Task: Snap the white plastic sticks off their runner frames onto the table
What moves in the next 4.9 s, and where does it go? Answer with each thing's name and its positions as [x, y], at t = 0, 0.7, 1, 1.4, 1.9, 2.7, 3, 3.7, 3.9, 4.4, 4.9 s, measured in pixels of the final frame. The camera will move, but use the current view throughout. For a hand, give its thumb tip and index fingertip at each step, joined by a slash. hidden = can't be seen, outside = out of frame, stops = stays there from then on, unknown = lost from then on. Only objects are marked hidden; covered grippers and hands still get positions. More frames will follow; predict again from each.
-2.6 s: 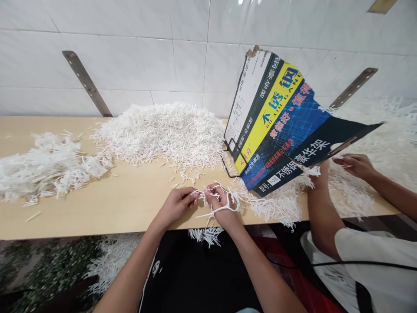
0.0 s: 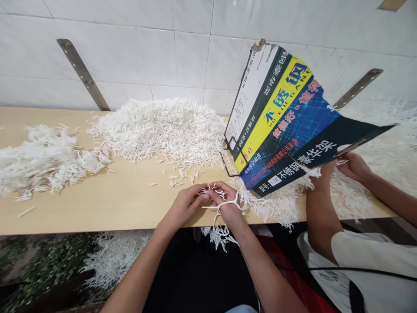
left hand: [209, 194]/[213, 187] [208, 197]/[211, 185] [202, 196]/[209, 193] [205, 198]/[209, 205] [187, 184]/[193, 169] [184, 180]/[181, 178] [203, 195]/[198, 192] [198, 192]/[197, 192] [198, 192]/[194, 191] [196, 189]/[192, 188] [198, 191]/[195, 193]
right hand: [208, 189]/[210, 187] [207, 188]/[209, 187] [206, 189]/[207, 188] [208, 191]/[210, 193] [212, 190]/[213, 188] [211, 193]/[214, 189] [201, 195]/[202, 189] unknown

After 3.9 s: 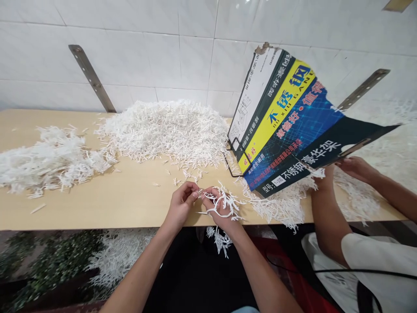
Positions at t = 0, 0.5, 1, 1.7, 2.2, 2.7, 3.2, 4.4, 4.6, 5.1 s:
white branched plastic runner frame: [218, 210] [220, 209] [221, 214] [222, 214] [222, 221] [221, 220] [227, 218] stops
left hand: [202, 191]/[198, 191] [200, 189]/[196, 187] [202, 190]/[199, 193] [204, 195]/[203, 200] [201, 197]/[202, 200] [208, 196]/[203, 208] [206, 196]/[200, 208] [159, 235]/[164, 228] [176, 209]/[187, 200] [197, 188]/[197, 191]
right hand: [201, 196]/[202, 197] [209, 187]/[208, 186] [202, 197]/[201, 193] [205, 194]/[202, 192] [204, 198]/[197, 195] [205, 198]/[203, 199] [218, 188]/[216, 189] [218, 189]/[212, 190] [216, 190]/[210, 192] [208, 192]/[205, 193]

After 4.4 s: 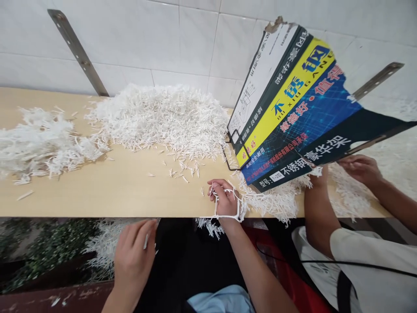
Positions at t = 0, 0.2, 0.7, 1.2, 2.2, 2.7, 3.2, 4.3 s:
white branched plastic runner frame: [221, 211] [221, 211] [219, 210] [215, 213] [217, 212] [214, 212] [214, 212] [232, 209]
left hand: [152, 225]/[157, 219] [170, 201]/[182, 192] [192, 181]/[192, 183] [192, 185]/[194, 185] [198, 196]/[200, 196] [198, 198]/[200, 199] [196, 195]/[198, 194] [229, 229]/[226, 216]
right hand: [214, 182]/[208, 183] [211, 183]/[206, 185] [204, 185]/[200, 185] [198, 188]/[197, 189] [202, 194]/[200, 195] [201, 195]/[200, 199] [197, 196]/[195, 197] [240, 180]/[236, 177]

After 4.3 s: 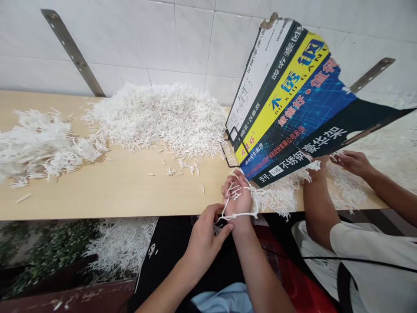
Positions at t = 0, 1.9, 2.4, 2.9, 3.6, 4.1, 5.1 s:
white branched plastic runner frame: [233, 205] [194, 217] [193, 217] [193, 218] [192, 207] [197, 215] [185, 219]
left hand: [231, 225]/[227, 213] [191, 187]/[192, 185] [191, 188]/[193, 187] [191, 185]/[190, 180] [186, 185]/[186, 177] [199, 189]/[195, 197] [193, 187]/[187, 203]

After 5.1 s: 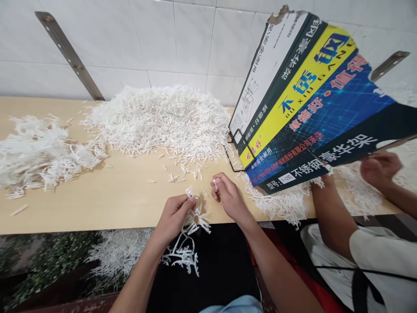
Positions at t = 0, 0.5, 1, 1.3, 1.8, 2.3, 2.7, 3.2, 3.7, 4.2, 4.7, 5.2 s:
white branched plastic runner frame: [189, 230] [197, 226] [189, 233] [191, 230] [196, 227] [200, 227] [201, 225] [200, 227] [203, 228] [208, 220] [207, 228] [205, 227]
left hand: [196, 196]/[190, 212] [204, 198]/[197, 213] [204, 203]/[190, 216] [203, 198]/[194, 213] [203, 198]/[197, 213] [204, 197]/[195, 211] [204, 200]/[194, 215] [190, 193]/[192, 185] [202, 207]/[207, 191] [199, 197]/[196, 195] [202, 197]/[204, 197] [198, 192]/[197, 195]
right hand: [217, 177]/[214, 185] [204, 188]/[205, 197] [223, 174]/[218, 185] [212, 180]/[207, 173] [212, 180]/[207, 176] [208, 184]/[203, 188] [213, 181]/[211, 176] [202, 194]/[201, 194] [204, 194]/[199, 194] [210, 187]/[204, 183] [212, 188]/[209, 194] [201, 192]/[198, 188]

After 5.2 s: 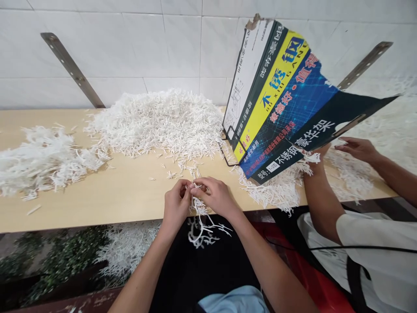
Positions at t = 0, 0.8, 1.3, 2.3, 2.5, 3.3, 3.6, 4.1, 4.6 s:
white branched plastic runner frame: [201, 216] [199, 218] [202, 210] [193, 209] [195, 204] [196, 206] stops
left hand: [194, 184]/[194, 188] [195, 182]/[194, 187] [197, 181]/[193, 175] [194, 183]/[190, 177] [203, 188]/[196, 177] [197, 190]/[193, 202] [201, 190]/[198, 202] [200, 190]/[194, 203] [207, 191]/[201, 203]
right hand: [197, 185]/[194, 181] [208, 174]/[206, 167] [197, 186]/[197, 184] [197, 190]/[198, 186] [201, 184]/[203, 182] [214, 174]/[211, 171] [203, 183]/[201, 184] [207, 177]/[203, 169] [210, 180]/[212, 187]

